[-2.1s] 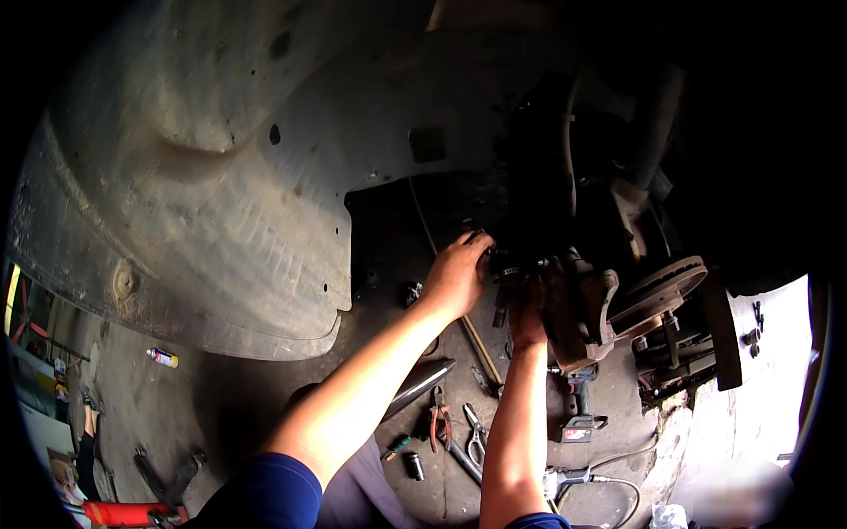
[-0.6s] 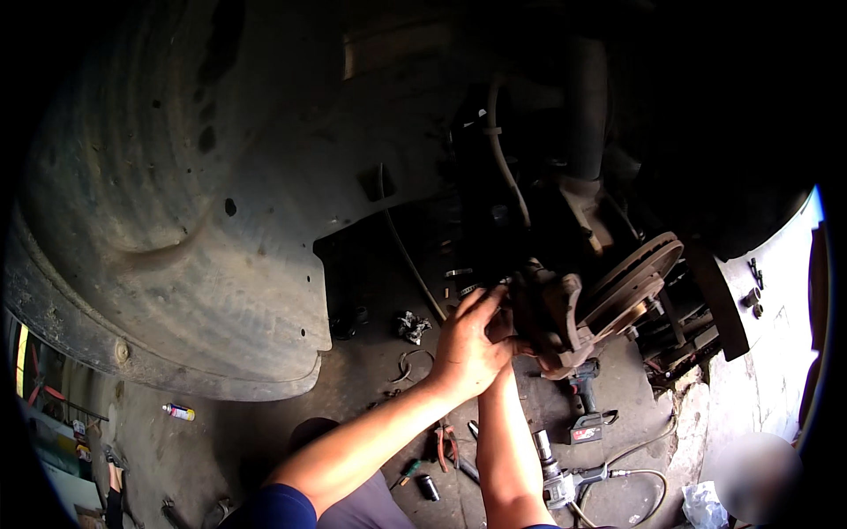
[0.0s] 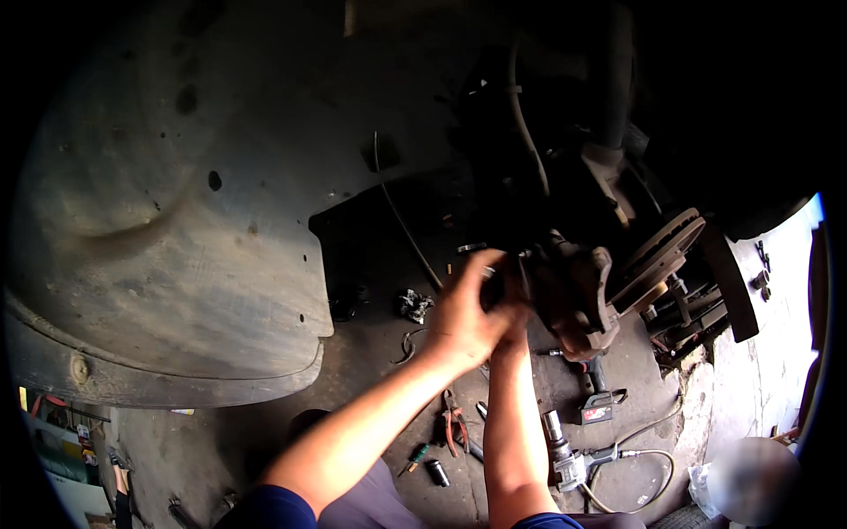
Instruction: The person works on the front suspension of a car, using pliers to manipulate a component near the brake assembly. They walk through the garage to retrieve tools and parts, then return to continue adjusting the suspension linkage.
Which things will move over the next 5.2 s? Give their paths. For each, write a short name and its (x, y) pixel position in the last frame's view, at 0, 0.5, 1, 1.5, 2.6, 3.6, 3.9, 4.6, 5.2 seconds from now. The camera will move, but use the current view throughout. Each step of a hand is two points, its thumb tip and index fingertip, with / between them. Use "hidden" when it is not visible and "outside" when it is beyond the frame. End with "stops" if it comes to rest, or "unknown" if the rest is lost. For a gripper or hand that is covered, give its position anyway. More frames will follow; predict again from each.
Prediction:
CV axle joint with black rubber boot: (495, 288) (480, 274) (485, 274) (487, 271) stops
left hand: (511, 306)/(489, 258) (451, 254)/(452, 243) (452, 247)/(453, 240) (453, 251)/(453, 233) (457, 258)/(461, 249) (455, 258)/(459, 243) (453, 255)/(458, 244) (460, 253)/(460, 240) (462, 251)/(460, 233)

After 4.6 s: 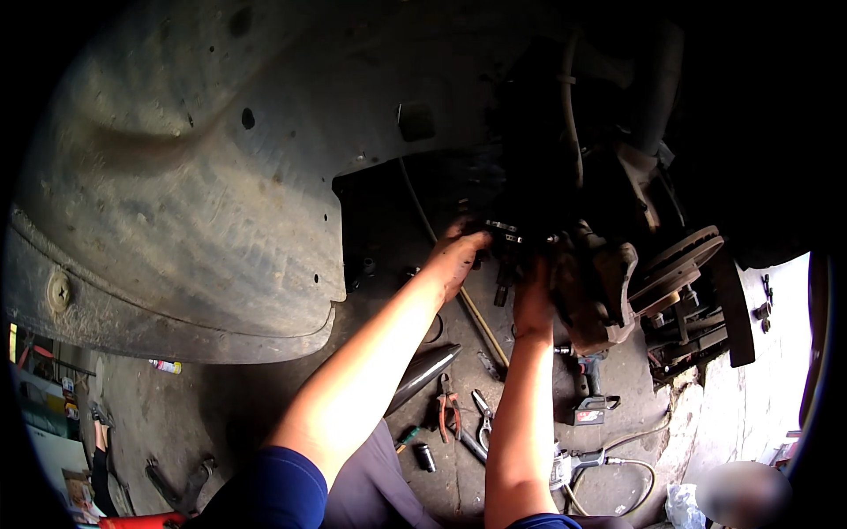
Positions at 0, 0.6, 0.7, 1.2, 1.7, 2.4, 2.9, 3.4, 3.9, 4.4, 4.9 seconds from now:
CV axle joint with black rubber boot: (508, 253) (509, 253) (510, 254) (516, 251) (527, 250) (538, 251) (518, 249) (512, 242) stops
metal boot clamp band: (500, 225) (504, 228) (506, 229) (516, 235) hidden hidden (526, 234) (514, 232) (501, 228) stops
left hand: (486, 234)/(487, 223) (491, 232)/(491, 214) (489, 230)/(491, 215) (499, 248)/(509, 224) (518, 247)/(526, 226) (525, 245)/(536, 233) (519, 243)/(521, 230) (479, 229)/(491, 213) (478, 234)/(484, 214) (480, 231)/(489, 218) (478, 238)/(483, 217)
right hand: (537, 254)/(536, 237) (539, 260)/(541, 240) (536, 258)/(543, 240) (537, 252)/(548, 232) (536, 249)/(552, 233) (539, 254)/(553, 232) (536, 245)/(547, 225) (541, 246)/(556, 222) (523, 246)/(535, 231) (524, 236)/(534, 228) (524, 234)/(541, 226)

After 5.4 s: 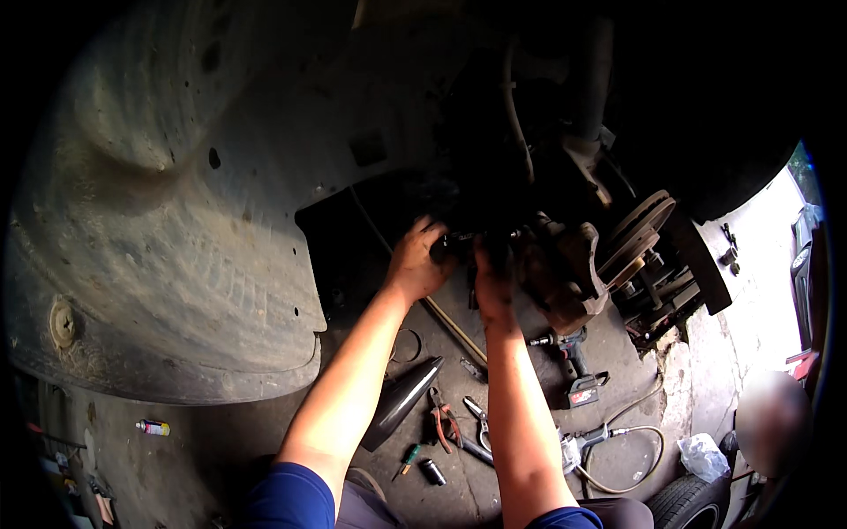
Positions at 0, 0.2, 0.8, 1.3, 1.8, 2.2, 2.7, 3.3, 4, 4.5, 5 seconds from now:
left hand: (448, 252)/(449, 234) (446, 252)/(446, 232) (438, 243)/(443, 227) (447, 238)/(452, 224) (437, 226)/(448, 233) (440, 228)/(456, 246) (455, 225)/(457, 249) (453, 234)/(450, 251) (454, 235)/(450, 246) (455, 234)/(453, 242) (449, 227)/(448, 235)
right hand: (473, 241)/(502, 227) (473, 239)/(492, 227) (489, 235)/(485, 229) (484, 235)/(487, 227) (484, 235)/(491, 224) (489, 240)/(498, 231) (490, 239)/(499, 234) (486, 250)/(487, 239) (487, 241)/(486, 240) (481, 243)/(491, 233) (491, 242)/(497, 228)

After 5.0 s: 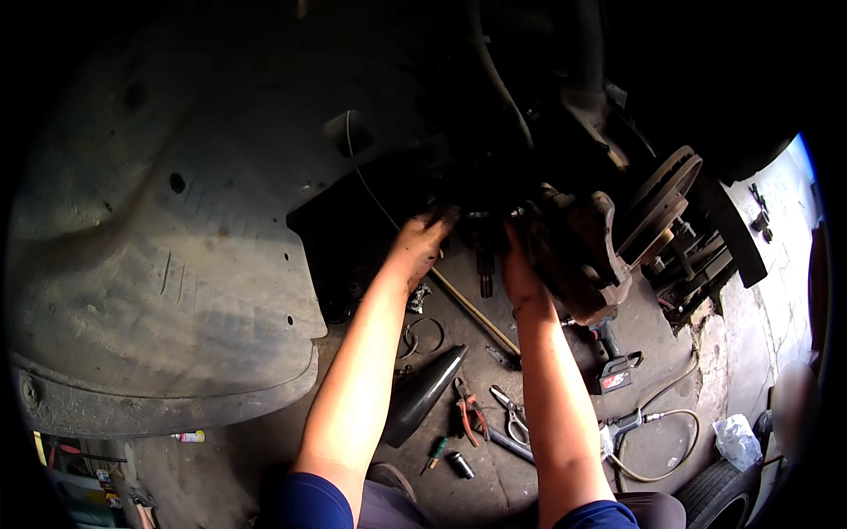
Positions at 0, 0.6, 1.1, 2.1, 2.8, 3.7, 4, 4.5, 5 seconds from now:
red-handled pliers: (468, 405) (468, 405) (468, 405) (468, 405) (468, 405) (475, 369) (468, 311) (467, 285) (470, 281)
CV axle joint with black rubber boot: (482, 233) (494, 233) (485, 231) (486, 232) (499, 225) (485, 231) stops
left hand: (460, 209)/(462, 217) (466, 207)/(468, 210) (458, 208)/(468, 210) (457, 210)/(458, 202) (453, 201)/(480, 205) (461, 211)/(464, 199) (461, 221)/(474, 211) (458, 211)/(480, 220) (467, 218)/(479, 208)
right hand: (508, 222)/(514, 205) (515, 212)/(512, 203) (506, 202)/(512, 196) (509, 206)/(512, 195) (488, 401)/(507, 399) (513, 412)/(494, 399) (504, 374)/(474, 341) (495, 322)/(475, 261) (486, 324)/(464, 266)

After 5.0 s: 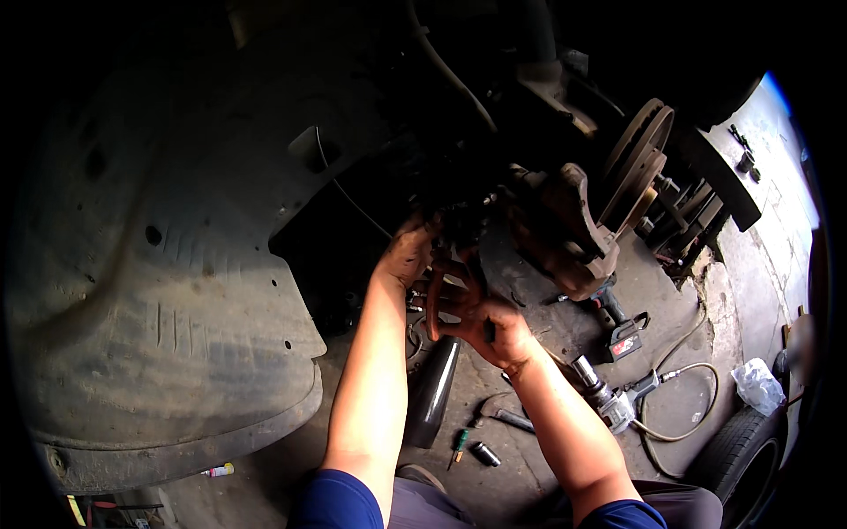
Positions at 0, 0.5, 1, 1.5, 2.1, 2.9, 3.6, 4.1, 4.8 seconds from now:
red-handled pliers: (453, 275) (457, 271) (456, 275) (455, 273) (456, 271) (460, 271) (462, 274) (478, 280) (475, 280)
left hand: (438, 213)/(451, 200) (447, 196)/(457, 209) (441, 202)/(456, 210) (428, 209)/(457, 206) (440, 206)/(467, 202) (433, 204)/(471, 207) (435, 208)/(472, 208) (436, 200)/(465, 195) (434, 207)/(452, 202)
right hand: (475, 315)/(444, 261) (476, 314)/(444, 262) (472, 311)/(449, 259) (475, 312)/(445, 262) (481, 310)/(453, 260) (479, 309)/(459, 259) (472, 325)/(441, 284) (486, 334)/(467, 300) (489, 332)/(469, 298)

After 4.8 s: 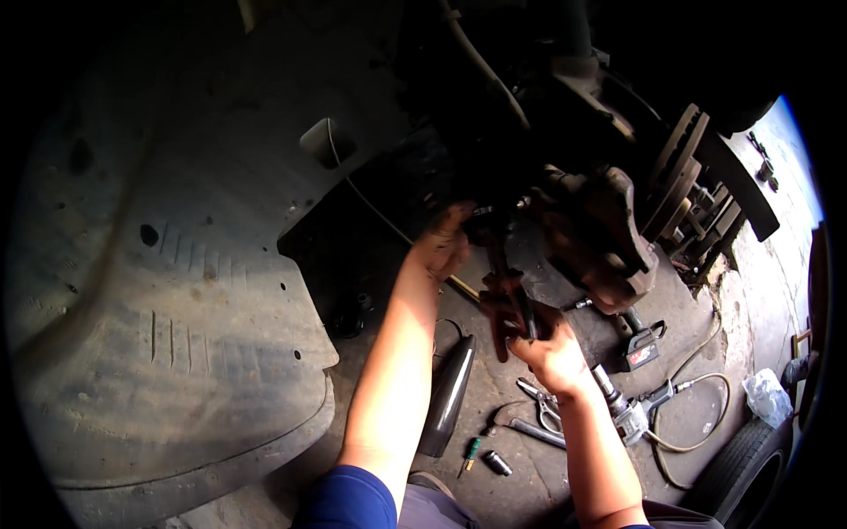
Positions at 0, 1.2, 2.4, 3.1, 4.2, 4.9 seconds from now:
red-handled pliers: (504, 287) (488, 276) (482, 282) (480, 285) (520, 299) (502, 284)
left hand: (462, 208)/(479, 203) (460, 212)/(470, 200) (470, 225)/(473, 205) (466, 226)/(471, 203) (483, 231)/(479, 204) (457, 221)/(469, 202)
right hand: (517, 344)/(497, 306) (502, 315)/(478, 267) (493, 333)/(469, 273) (480, 320)/(463, 300) (528, 349)/(509, 318) (513, 340)/(484, 295)

